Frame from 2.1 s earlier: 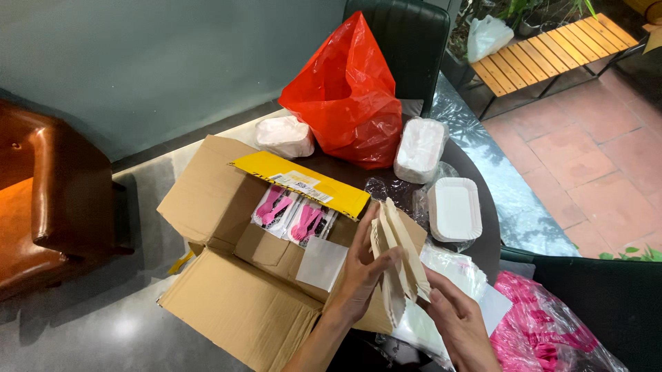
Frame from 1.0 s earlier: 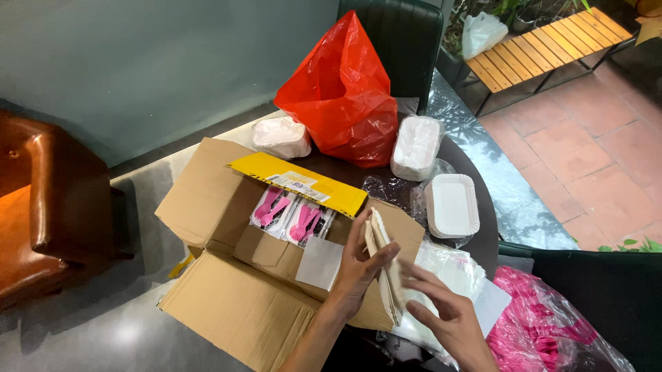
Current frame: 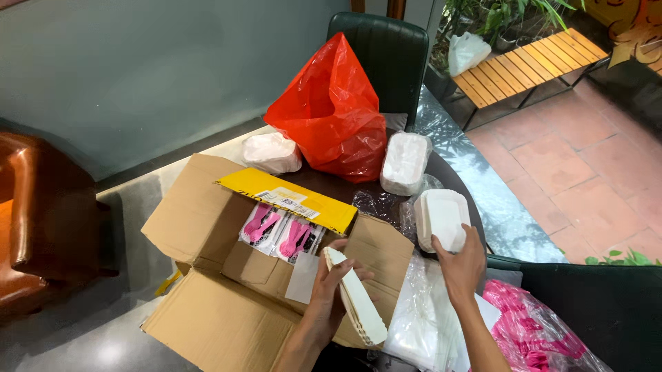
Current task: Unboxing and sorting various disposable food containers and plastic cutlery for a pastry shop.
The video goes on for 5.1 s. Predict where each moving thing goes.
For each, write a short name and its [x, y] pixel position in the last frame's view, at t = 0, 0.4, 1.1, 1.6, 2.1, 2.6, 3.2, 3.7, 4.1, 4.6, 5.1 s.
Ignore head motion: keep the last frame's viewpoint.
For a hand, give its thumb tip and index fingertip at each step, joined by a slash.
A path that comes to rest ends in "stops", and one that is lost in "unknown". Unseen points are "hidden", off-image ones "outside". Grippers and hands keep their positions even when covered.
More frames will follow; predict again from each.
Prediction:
stack of white paper trays: [356, 296] [362, 290] [351, 294] [350, 291] [350, 289] [349, 301] [313, 326] [282, 330] [259, 339] [253, 342] [256, 347]
single white paper tray: [447, 219] [382, 261] hidden hidden hidden hidden hidden hidden hidden hidden hidden
left hand: [350, 260]/[345, 241] [365, 261]/[354, 239] [344, 260]/[340, 239] [346, 259]/[340, 240] [346, 257]/[339, 239] [340, 268]/[334, 248] [307, 304]/[310, 266] [276, 289]/[286, 272] [250, 291]/[271, 277] [245, 291]/[269, 277] [246, 299]/[261, 279]
right hand: [434, 238]/[462, 225] [405, 298]/[402, 270] [428, 240]/[455, 224] [427, 241]/[455, 225] [436, 262]/[441, 247] [370, 335]/[359, 315] [338, 364]/[339, 347] outside/[298, 351] outside/[272, 363] outside outside

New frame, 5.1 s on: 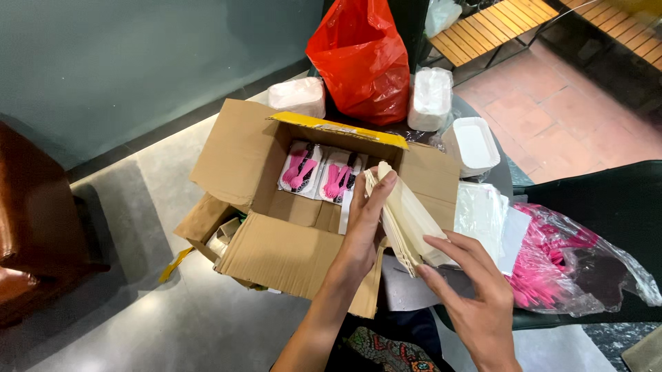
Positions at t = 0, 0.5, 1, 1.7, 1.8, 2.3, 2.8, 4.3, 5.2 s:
stack of white paper trays: [408, 220] [413, 219] [409, 217] [410, 216] [407, 215] [409, 216] [409, 213] [407, 209] [403, 206]
left hand: [392, 177]/[382, 172] [398, 178]/[389, 174] [394, 176]/[390, 169] [391, 172]/[390, 168] [391, 172]/[389, 167] [388, 172]/[391, 167] [392, 171]/[390, 161] [383, 168]/[385, 147] [374, 169]/[377, 151]
right hand: [423, 266]/[427, 237] [428, 270]/[431, 246] [426, 265]/[434, 245] [421, 266]/[435, 241] [418, 267]/[432, 241] [426, 260]/[435, 241] [434, 256]/[440, 242] [433, 252]/[438, 241] [436, 248]/[442, 235]

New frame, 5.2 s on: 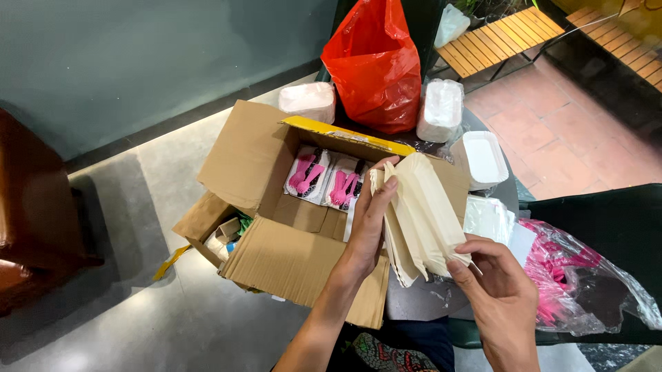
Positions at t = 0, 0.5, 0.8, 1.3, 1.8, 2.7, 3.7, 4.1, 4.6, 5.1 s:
left hand: [393, 181]/[395, 161] [402, 179]/[399, 166] [402, 176]/[398, 164] [393, 172]/[394, 161] [393, 174]/[393, 158] [406, 177]/[402, 162] stops
right hand: [452, 263]/[458, 251] [461, 258]/[452, 241] [441, 260]/[454, 233] [417, 261]/[430, 231] [430, 259]/[438, 234] [426, 266]/[431, 241] [423, 264]/[431, 235] [439, 258]/[437, 239] [426, 265]/[437, 233] [442, 259]/[440, 236]

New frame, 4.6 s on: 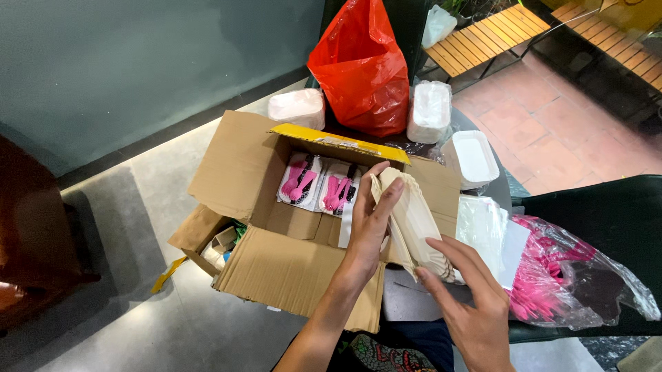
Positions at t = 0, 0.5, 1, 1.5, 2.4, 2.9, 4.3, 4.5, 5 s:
stack of white paper trays: [414, 224] [411, 225] [412, 225] [420, 246] [445, 242] [498, 249] [508, 227] stops
clear and white plastic sleeve: [345, 227] [345, 227] [345, 227] [345, 227] [345, 227] [370, 223] [429, 214] [460, 225] [453, 226]
left hand: [398, 183]/[391, 165] [395, 184]/[388, 163] [405, 187]/[392, 163] [425, 213]/[415, 191] [382, 194]/[389, 183] [347, 230]/[343, 226] [338, 194]/[357, 195] [401, 232]/[406, 224] [406, 222]/[391, 198]
right hand: [421, 272]/[430, 240] [436, 266]/[434, 243] [426, 268]/[424, 246] [441, 261]/[426, 258] [449, 282]/[439, 287] [500, 271]/[495, 274] [450, 241]/[450, 236] [459, 230]/[460, 230] [451, 232]/[455, 235]

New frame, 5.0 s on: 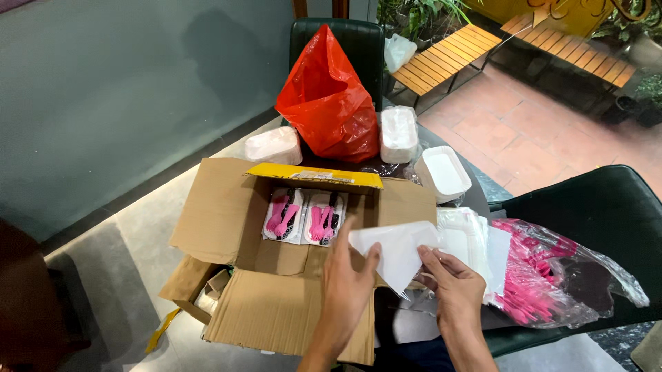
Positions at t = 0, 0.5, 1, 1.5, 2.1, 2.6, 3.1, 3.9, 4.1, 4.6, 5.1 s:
clear and white plastic sleeve: [397, 253] [397, 255] [395, 260] [398, 275] [394, 262] [420, 239] [411, 242] [425, 257] [425, 259] [382, 287] [349, 277]
left hand: [377, 247]/[361, 226] [410, 275]/[399, 256] [398, 271]/[396, 275] [405, 292]/[399, 303] [418, 297]/[412, 306] [440, 307]/[434, 291] [424, 289]/[422, 293] [435, 311]/[431, 316] [432, 312]/[434, 309] [361, 235]/[371, 237] [331, 234]/[353, 232]
right hand: [422, 250]/[427, 252] [416, 255]/[427, 270] [432, 282]/[431, 269] [420, 330]/[405, 316] [397, 308]/[394, 296] [439, 252]/[433, 226] [439, 257]/[426, 233] [431, 240]/[427, 221] [434, 237]/[425, 222] [389, 260]/[379, 231] [372, 306]/[359, 294]

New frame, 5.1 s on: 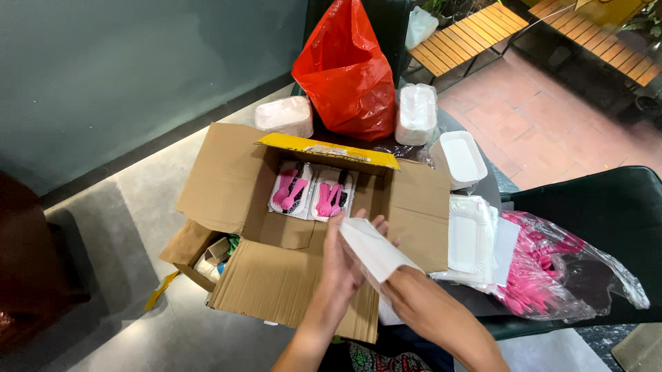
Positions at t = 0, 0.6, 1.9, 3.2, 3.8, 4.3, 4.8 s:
stack of white paper trays: [469, 240] [469, 240] [471, 237] [449, 276] [435, 284] [422, 284] [403, 271]
clear and white plastic sleeve: [375, 254] [363, 248] [346, 242] [346, 243] [343, 246] [363, 253] [379, 258]
left hand: [346, 210]/[366, 209] [334, 206]/[342, 208] [310, 216]/[337, 219] [304, 211]/[317, 212] [302, 219]/[315, 210] [324, 225]/[326, 202] [347, 222]/[369, 218]
right hand: [384, 284]/[371, 272] [405, 291]/[386, 262] [466, 257]/[489, 265] [499, 288]/[488, 273] [492, 298]/[471, 287] [480, 302]/[461, 292] [452, 310]/[428, 289]

